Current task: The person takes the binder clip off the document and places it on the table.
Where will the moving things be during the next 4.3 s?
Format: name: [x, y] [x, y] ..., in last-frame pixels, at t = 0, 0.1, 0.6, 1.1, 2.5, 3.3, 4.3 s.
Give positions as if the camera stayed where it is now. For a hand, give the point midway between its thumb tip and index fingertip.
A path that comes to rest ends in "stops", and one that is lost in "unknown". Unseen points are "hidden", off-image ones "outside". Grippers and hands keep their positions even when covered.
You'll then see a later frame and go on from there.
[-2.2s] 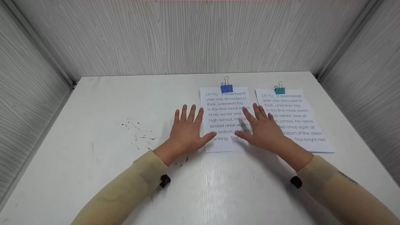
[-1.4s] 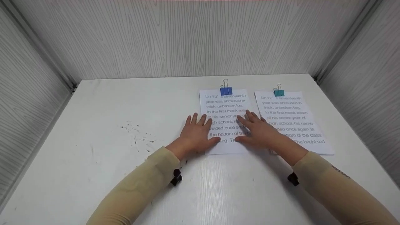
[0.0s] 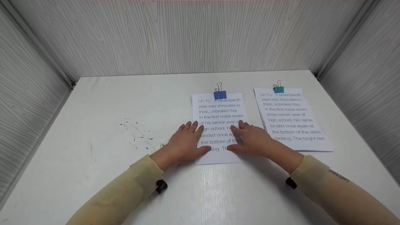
blue binder clip: [220, 95] [219, 96] [216, 101] [212, 107] [210, 110] stops
printed paper document: [219, 127] [219, 128] [216, 135] [213, 143] [213, 148] stops
left hand: [204, 133] [203, 134] [199, 142] [195, 151] unknown
right hand: [227, 134] [226, 135] [223, 143] [219, 152] [231, 103] [227, 108] [227, 103]

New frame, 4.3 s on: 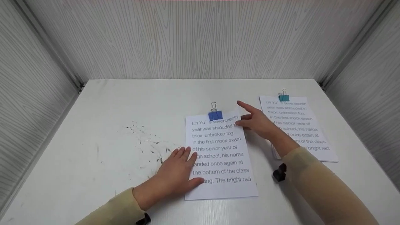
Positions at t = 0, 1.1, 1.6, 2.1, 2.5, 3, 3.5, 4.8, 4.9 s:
blue binder clip: [216, 116] [216, 116] [215, 117] [217, 110] [216, 109] [213, 110] [208, 114] stops

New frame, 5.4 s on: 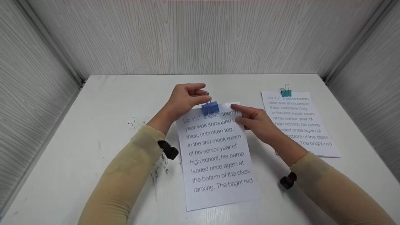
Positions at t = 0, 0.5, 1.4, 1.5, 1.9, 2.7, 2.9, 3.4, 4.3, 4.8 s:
blue binder clip: [210, 108] [203, 100] [183, 109] [181, 110] [168, 114] [141, 122] [132, 125] [120, 129] stops
left hand: [206, 89] [197, 82] [177, 90] [176, 91] [163, 98] [135, 107] [126, 109] [114, 114] [115, 108] [175, 127]
right hand: [230, 110] [230, 111] [230, 108] [230, 108] [231, 107] [238, 106] [239, 108] [240, 114] [242, 123] [235, 141]

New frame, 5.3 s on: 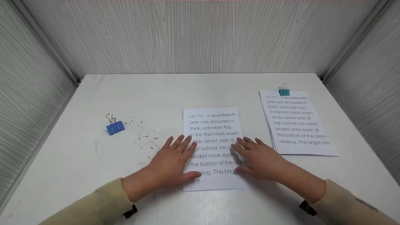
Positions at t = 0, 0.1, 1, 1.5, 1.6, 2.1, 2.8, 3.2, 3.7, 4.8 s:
printed paper document: [215, 146] [215, 146] [205, 139] [195, 134] [190, 133] [177, 130] [164, 129] stops
left hand: [196, 154] [197, 156] [188, 152] [178, 147] [174, 145] [160, 141] [147, 141] [147, 142] [148, 142] [241, 127]
right hand: [231, 155] [232, 157] [222, 150] [211, 145] [208, 144] unknown

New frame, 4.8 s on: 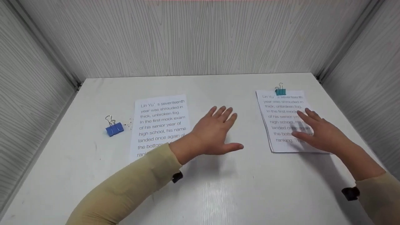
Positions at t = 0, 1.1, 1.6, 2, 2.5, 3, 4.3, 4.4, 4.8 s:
teal binder clip: [281, 92] [281, 92] [278, 92] [268, 93] [250, 94] [233, 96] [221, 102] stops
printed paper document: [292, 120] [290, 120] [287, 120] [276, 121] [256, 124] [239, 127] [226, 136] stops
left hand: [236, 126] [275, 155] [270, 155] [258, 156] [238, 160] [220, 166] [204, 170] [206, 159] [203, 109]
right hand: [291, 120] [292, 135] [289, 135] [277, 136] [260, 138] [243, 141] [229, 154] stops

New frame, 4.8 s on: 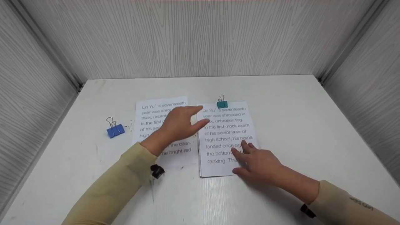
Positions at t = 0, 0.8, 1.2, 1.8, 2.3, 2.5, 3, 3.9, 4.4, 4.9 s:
teal binder clip: [222, 104] [222, 104] [222, 104] [222, 104] [222, 104] [222, 104] [222, 104] [228, 100] [236, 99] [240, 100]
printed paper document: [227, 137] [227, 137] [227, 137] [228, 138] [228, 138] [227, 137] [228, 137] [229, 136] [233, 139] [235, 142]
left hand: [204, 111] [199, 103] [199, 104] [201, 105] [201, 99] [204, 102] [207, 106] [211, 105] [216, 106] [217, 109]
right hand: [230, 157] [231, 157] [231, 157] [230, 157] [231, 157] [230, 157] [230, 156] [236, 145] [252, 99] [249, 85]

